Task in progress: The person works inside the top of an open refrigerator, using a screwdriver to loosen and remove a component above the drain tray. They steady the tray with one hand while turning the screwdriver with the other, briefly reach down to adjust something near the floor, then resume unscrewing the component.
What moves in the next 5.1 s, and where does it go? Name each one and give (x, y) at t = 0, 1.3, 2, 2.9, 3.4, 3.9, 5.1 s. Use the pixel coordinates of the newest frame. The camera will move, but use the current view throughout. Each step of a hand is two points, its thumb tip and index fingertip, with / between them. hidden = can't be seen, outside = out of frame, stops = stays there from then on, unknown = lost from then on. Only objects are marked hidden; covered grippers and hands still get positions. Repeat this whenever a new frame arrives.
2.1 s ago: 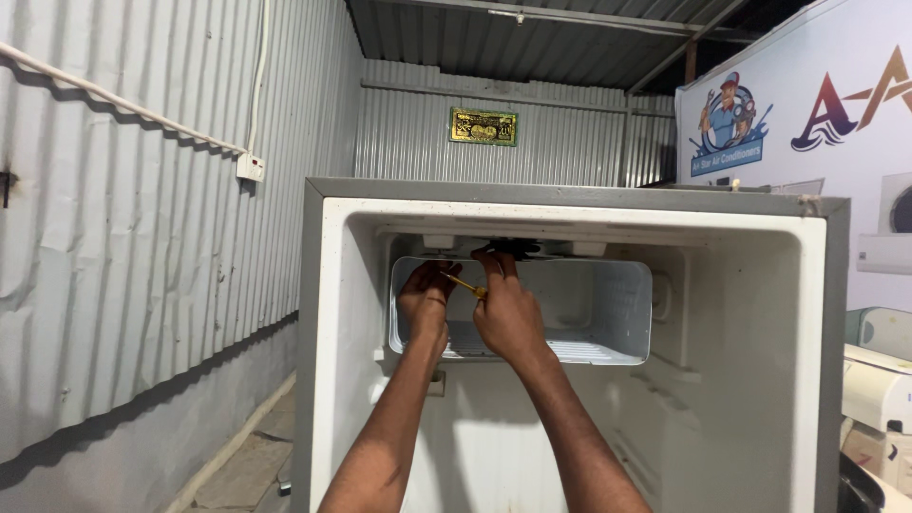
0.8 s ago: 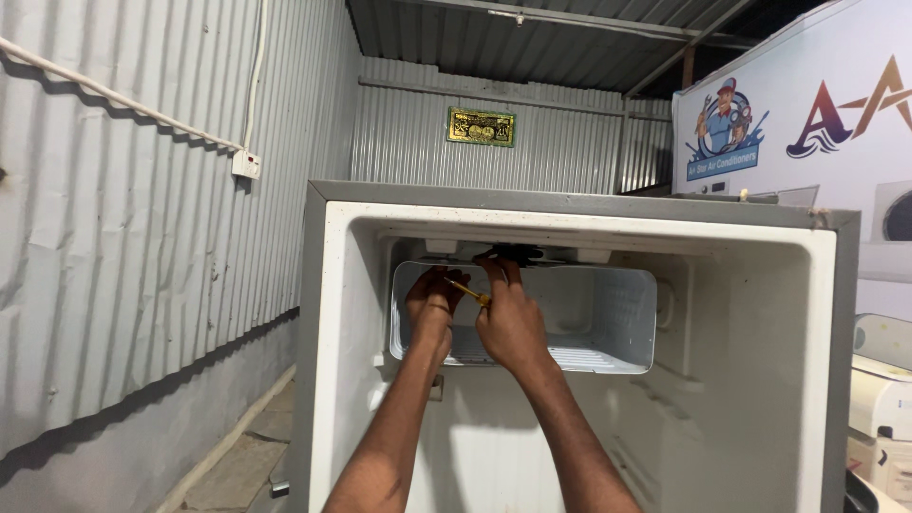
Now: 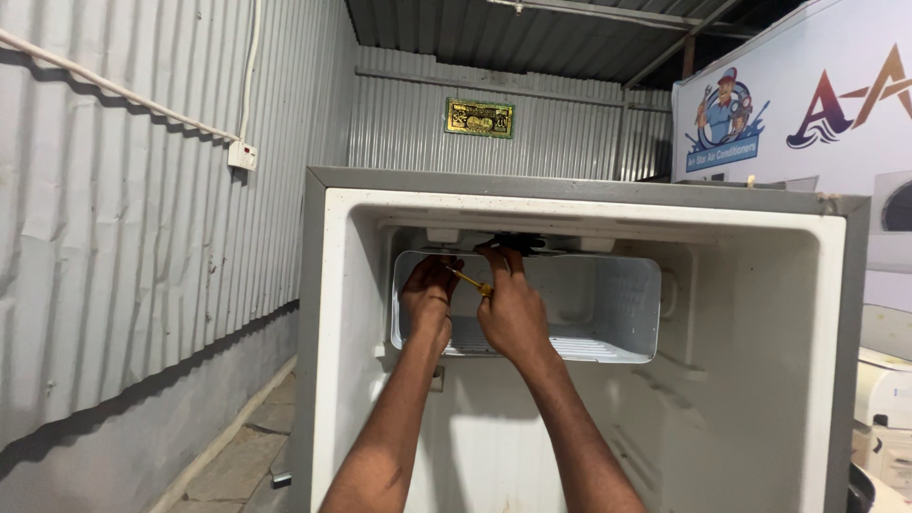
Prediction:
yellow screwdriver: (475, 284) (472, 282) (472, 284) (451, 286) (452, 289) (446, 289) (448, 282)
right hand: (492, 296)/(486, 249) (489, 294)/(483, 246) (488, 296)/(484, 247) (456, 297)/(453, 291) (455, 289)/(450, 287) stops

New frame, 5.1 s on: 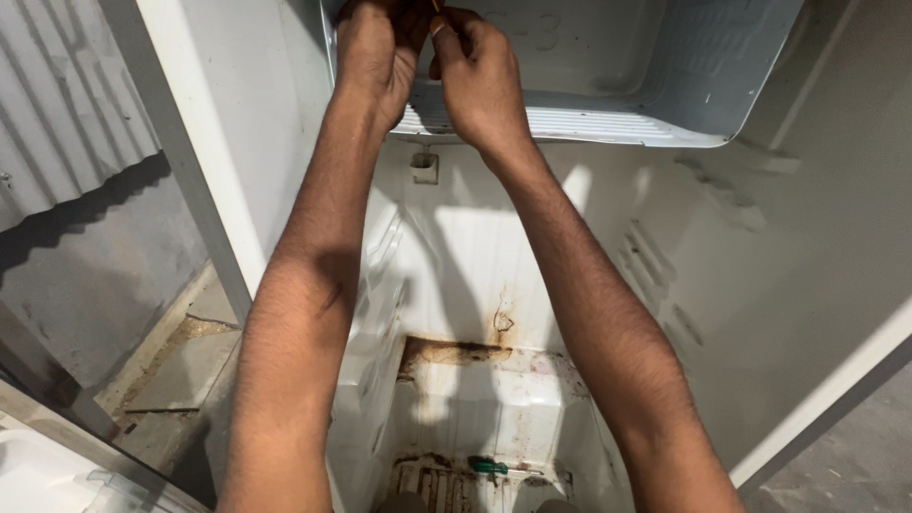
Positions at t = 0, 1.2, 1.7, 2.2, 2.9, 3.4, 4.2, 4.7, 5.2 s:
yellow screwdriver: (437, 14) (430, 16) hidden hidden (412, 25) stops
right hand: (441, 26)/(433, 16) (431, 25)/(431, 28) (435, 27)/(428, 33) (442, 24)/(425, 29) (414, 26)/(416, 24) (414, 30)/(410, 36) (415, 45)/(411, 51) (412, 53)/(410, 59) (410, 55)/(408, 51)

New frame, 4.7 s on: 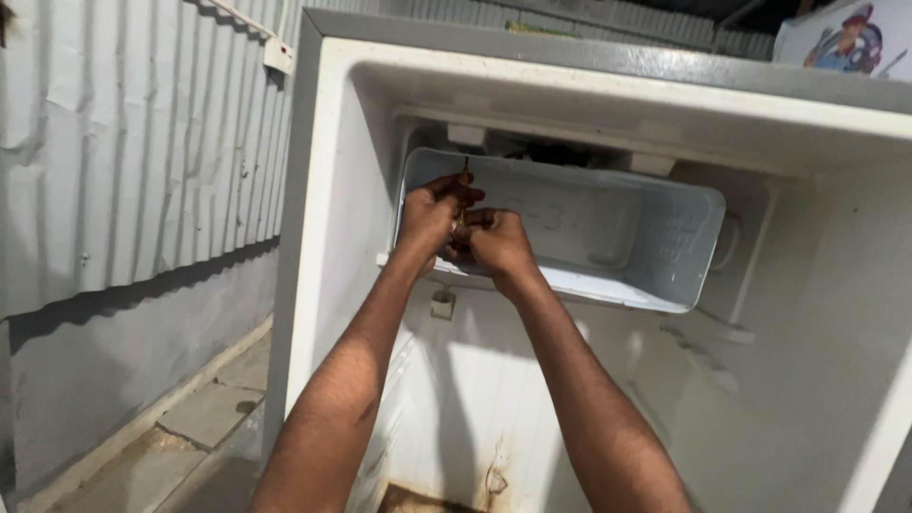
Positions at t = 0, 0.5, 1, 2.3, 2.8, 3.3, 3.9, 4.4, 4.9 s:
left hand: (459, 189)/(472, 180) (461, 188)/(475, 186) (464, 196)/(485, 193) (467, 201)/(479, 196) (462, 200)/(477, 195) (464, 203)/(477, 198) (463, 206)/(476, 204) (469, 201)/(470, 203) (455, 201)/(472, 213)

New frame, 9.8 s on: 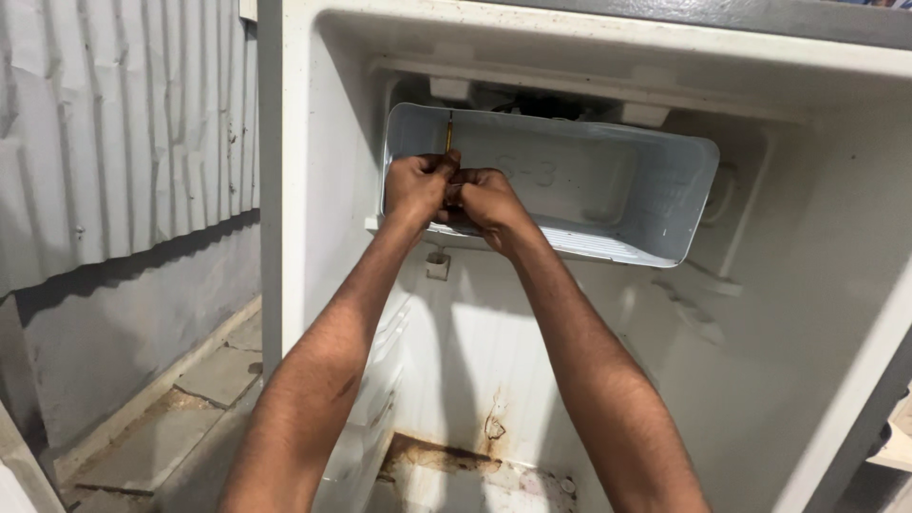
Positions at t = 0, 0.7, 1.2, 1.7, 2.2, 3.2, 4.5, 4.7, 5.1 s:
yellow screwdriver: (449, 147) (450, 148) (448, 155) (452, 158) (454, 167) (454, 160) stops
left hand: (456, 153)/(455, 172) (460, 151)/(456, 170) (450, 155)/(455, 163) (452, 151)/(459, 162) (460, 154)/(472, 164) (456, 177)/(456, 180) (461, 188)/(466, 199) (450, 196)/(449, 203) (456, 198)/(459, 212)
right hand: (449, 190)/(437, 191) (447, 187)/(447, 200) (446, 179)/(435, 186) (458, 188)/(450, 184) (469, 267)/(477, 245) (456, 153)/(454, 162) (445, 161)/(446, 159) (441, 166)/(443, 159) (448, 162)/(449, 154)

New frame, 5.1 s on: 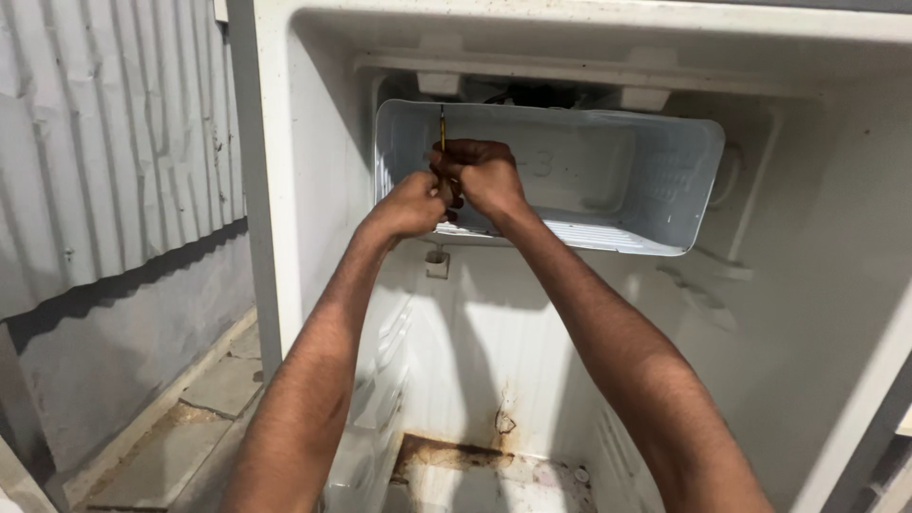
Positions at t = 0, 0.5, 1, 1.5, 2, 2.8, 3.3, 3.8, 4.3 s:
left hand: (449, 195)/(452, 209) (445, 195)/(439, 195) (444, 194)/(440, 198) (444, 187)/(438, 189) (449, 179)/(446, 196) (454, 182)/(458, 196) (443, 183)/(430, 188) (453, 182)/(455, 197) (447, 185)/(444, 193)

